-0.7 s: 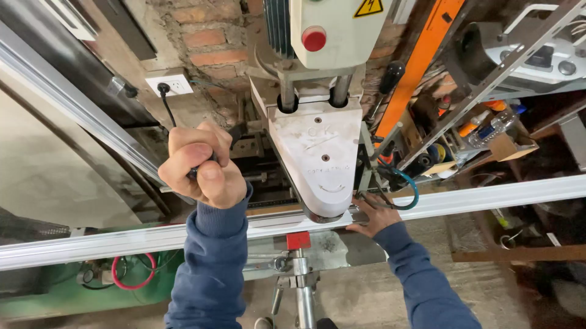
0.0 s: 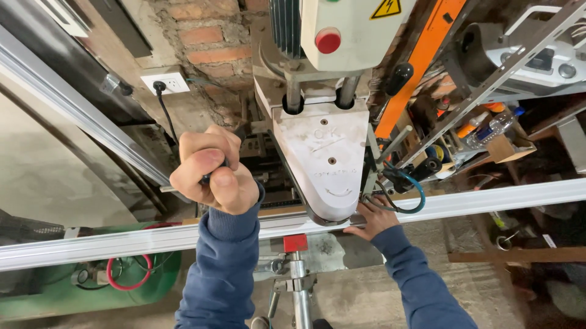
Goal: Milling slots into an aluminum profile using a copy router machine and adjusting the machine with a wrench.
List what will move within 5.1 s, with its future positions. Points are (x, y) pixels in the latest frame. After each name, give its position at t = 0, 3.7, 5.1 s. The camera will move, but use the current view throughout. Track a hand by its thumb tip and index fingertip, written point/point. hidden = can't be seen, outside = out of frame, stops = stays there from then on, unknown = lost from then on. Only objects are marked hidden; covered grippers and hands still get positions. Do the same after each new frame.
black lever with ball knob: (223, 157) (232, 35) (232, 35)
copy router head with motor and white cover: (319, 99) (320, 82) (320, 82)
left hand: (221, 175)/(210, 157) outside outside
right hand: (345, 230)/(356, 202) (349, 233)/(349, 208) (326, 223)/(326, 208)

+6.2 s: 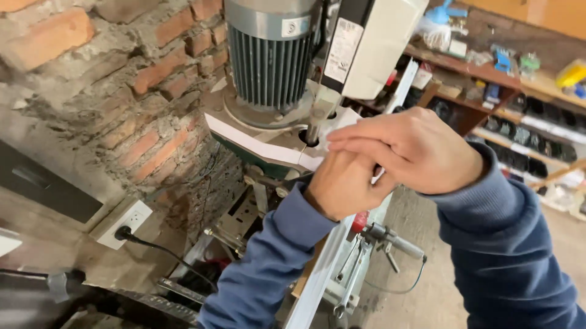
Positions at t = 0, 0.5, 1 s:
copy router head with motor and white cover: (307, 128) (298, 149) (310, 134)
left hand: (394, 173)/(388, 158) (276, 246)/(278, 239) (296, 297)/(303, 291)
right hand: (355, 146)/(336, 135) (372, 196)/(357, 178) (393, 182)/(379, 168)

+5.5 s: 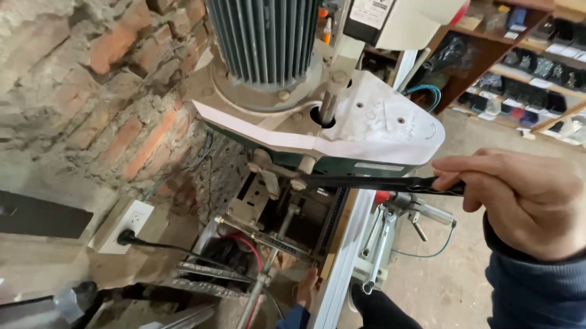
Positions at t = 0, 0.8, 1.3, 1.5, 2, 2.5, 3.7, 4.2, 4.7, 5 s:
black lever with ball knob: (394, 185) (386, 178) (350, 136) (335, 106) (450, 144) stops
copy router head with motor and white cover: (316, 114) (310, 111) (312, 103) (305, 98) (442, 140) stops
large silver combination wrench: (379, 253) (379, 253) (399, 266) (395, 271) (365, 263) (385, 288) hidden hidden (453, 278) (397, 283)
left hand: (314, 268)/(319, 264) (304, 279)/(307, 278) (393, 257)/(388, 250) (391, 263)/(386, 252) (371, 297)/(376, 287) outside (348, 261)/(346, 253) unknown
right hand: (473, 167)/(447, 156) (465, 164)/(438, 154) (462, 121)/(428, 119) (410, 128)/(389, 130) (454, 240)/(486, 216) (447, 316)/(443, 311) unknown

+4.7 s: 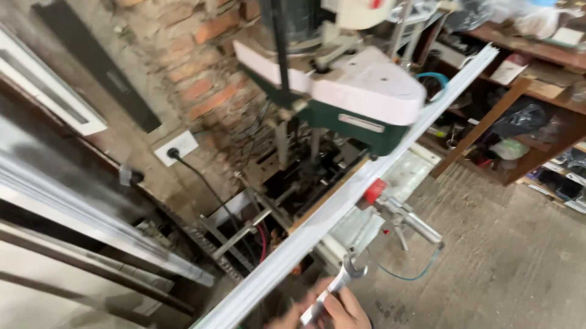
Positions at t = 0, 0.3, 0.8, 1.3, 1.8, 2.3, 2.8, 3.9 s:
large silver combination wrench: (331, 289) (243, 287) (269, 285) (259, 277) (259, 273) (271, 278) (267, 290) (421, 147)
left hand: (291, 320)/(285, 300) (224, 306)/(229, 292) (260, 302)/(264, 297) (254, 296)/(259, 293) (253, 288)/(257, 281) (262, 293)/(264, 290) (280, 318)/(278, 298) (243, 225)/(239, 211)
right hand: (324, 294)/(313, 288) (323, 328)/(318, 328) (329, 278)/(324, 274) (318, 265)/(313, 265) (323, 264)/(320, 273) (325, 268)/(320, 273) (364, 315)/(348, 309) (401, 136)/(400, 138)

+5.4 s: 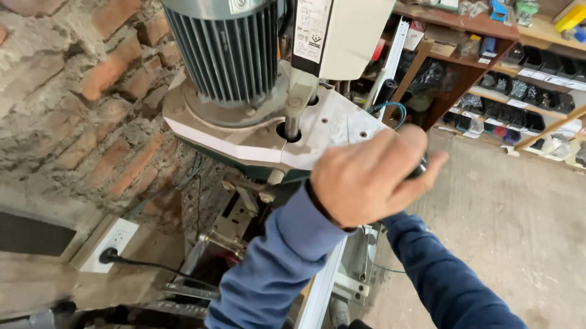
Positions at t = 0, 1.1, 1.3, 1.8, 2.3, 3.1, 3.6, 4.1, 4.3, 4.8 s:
black lever with ball knob: (343, 180) (350, 186) (348, 187) (357, 185) (339, 191) (334, 191) stops
copy router head with motor and white cover: (288, 128) (274, 125) (276, 127) (280, 137) (266, 133) (261, 136) (258, 135) (257, 135) (257, 136) (262, 141)
large silver combination wrench: hidden hidden (479, 178) (423, 208) (437, 157) (434, 158) (429, 168) (433, 169) stops
left hand: (441, 156)/(420, 137) (437, 196)/(434, 170) (428, 208)/(417, 175) (187, 222)/(183, 224) (201, 226)/(199, 237) (189, 234)/(189, 229) (216, 239)/(216, 240) (224, 243)/(223, 251) (226, 243)/(226, 241) (226, 246)/(219, 246)
right hand: (360, 180)/(361, 169) (435, 170)/(431, 162) (478, 145)/(435, 142) (430, 153)/(405, 167) (430, 161)/(387, 178) (425, 157)/(385, 177) (419, 170)/(381, 183) (425, 173)/(387, 184) (428, 175)/(387, 185) (431, 160)/(387, 178)

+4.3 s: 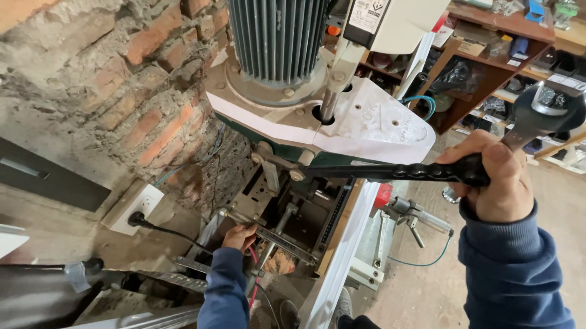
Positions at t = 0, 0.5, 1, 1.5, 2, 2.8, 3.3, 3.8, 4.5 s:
black lever with ball knob: (386, 172) (392, 167) (359, 121) (382, 143) (391, 164) (404, 163) (404, 155) (349, 90) (349, 90)
copy router head with motor and white cover: (320, 113) (327, 115) (319, 104) (341, 115) (334, 123) (336, 116) (335, 118) (319, 106) (319, 106)
large silver combination wrench: (506, 146) (512, 141) (480, 44) (545, 94) (534, 147) (530, 160) (538, 156) (448, 232) (332, 253)
left hand: (253, 226)/(252, 224) (253, 229)/(246, 229) (278, 255)/(269, 244) (330, 272)/(317, 257) (318, 253)/(310, 242) (276, 247)/(266, 239) (253, 239)/(254, 236) (300, 302)/(292, 271) (225, 273)/(224, 269)
right hand: (505, 150)/(448, 164) (514, 133)/(453, 156) (471, 41)/(411, 91) (551, 85)/(468, 123) (542, 140)/(473, 157) (550, 155)/(475, 164) (548, 138)/(477, 159) (455, 234)/(428, 197) (303, 274)/(294, 266)

